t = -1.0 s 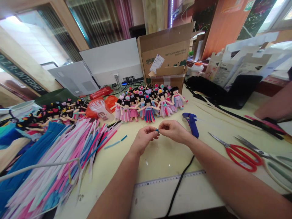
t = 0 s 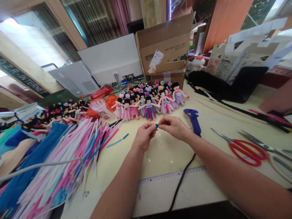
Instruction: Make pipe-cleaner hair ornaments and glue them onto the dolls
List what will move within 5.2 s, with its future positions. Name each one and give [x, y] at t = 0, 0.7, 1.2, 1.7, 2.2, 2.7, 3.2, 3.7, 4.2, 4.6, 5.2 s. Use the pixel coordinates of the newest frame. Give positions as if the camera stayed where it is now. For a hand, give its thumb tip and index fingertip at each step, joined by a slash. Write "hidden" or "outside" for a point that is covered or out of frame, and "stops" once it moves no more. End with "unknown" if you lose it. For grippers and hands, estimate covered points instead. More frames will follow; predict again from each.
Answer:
left hand: [158, 125]/[155, 127] [160, 131]/[159, 132] [158, 129]/[157, 130] [158, 125]/[155, 127] [157, 125]/[155, 127] [157, 126]/[158, 128] [158, 132]/[157, 133] [159, 125]/[156, 126] [160, 127]/[157, 127] [159, 132]/[159, 133] [158, 126]/[156, 128]

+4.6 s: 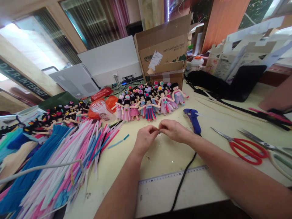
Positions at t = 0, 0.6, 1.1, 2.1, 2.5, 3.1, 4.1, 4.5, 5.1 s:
left hand: [159, 132]/[159, 133] [159, 127]/[156, 128] [158, 125]/[156, 127] [158, 130]/[159, 131] [159, 128]/[158, 128] [157, 127]/[158, 127] [159, 127]/[157, 126] [159, 129]/[157, 131] [159, 130]/[157, 132]
right hand: [162, 130]/[161, 132] [162, 126]/[161, 128] [160, 126]/[159, 128] [161, 129]/[162, 130] [160, 128]/[163, 128] [159, 127]/[161, 128] [157, 127]/[161, 127] stops

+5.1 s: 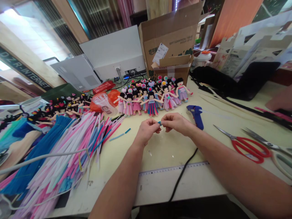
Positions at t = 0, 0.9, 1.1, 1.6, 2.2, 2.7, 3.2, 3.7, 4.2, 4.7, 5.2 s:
small blue pipe-cleaner coil: [160, 123] [160, 124] [160, 123] [155, 119] [150, 117] [150, 118] stops
blue hot glue gun: [197, 114] [197, 114] [197, 114] [197, 114] [188, 109] [174, 115] stops
left hand: [161, 125]/[158, 126] [161, 126]/[159, 127] [161, 125]/[159, 127] [156, 121]/[154, 123] [150, 119]/[149, 121] stops
right hand: [159, 124]/[162, 125] [159, 125]/[163, 126] [158, 124]/[162, 125] [175, 128]/[178, 130] [182, 113]/[183, 113] [169, 118]/[169, 124] [168, 118]/[170, 126] [168, 118]/[171, 126] [168, 118]/[173, 127] stops

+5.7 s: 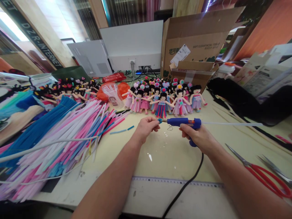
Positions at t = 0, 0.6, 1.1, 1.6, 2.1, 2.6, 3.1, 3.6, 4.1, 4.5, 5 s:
blue hot glue gun: [188, 125] [188, 125] [190, 124] [200, 125] [209, 127] stops
red-handled scissors: [258, 173] [258, 173] [258, 173] [258, 173] [234, 165] [213, 159] [179, 136] [174, 139] [179, 141] stops

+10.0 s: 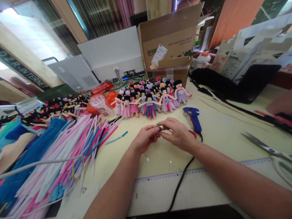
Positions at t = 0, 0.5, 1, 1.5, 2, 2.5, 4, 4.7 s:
red-handled scissors: [188, 133] [193, 134] [195, 133] [194, 133] [191, 134] [192, 133] [187, 143] [187, 143]
left hand: [161, 128]/[160, 132] [160, 127]/[161, 130] [157, 128]/[159, 130] [159, 129]/[160, 131] [158, 124]/[155, 129] [158, 125]/[156, 129] stops
right hand: [161, 131]/[157, 128] [161, 129]/[158, 129] [161, 130]/[157, 126] [161, 130]/[156, 129] [160, 127]/[158, 127] [160, 128]/[162, 130] stops

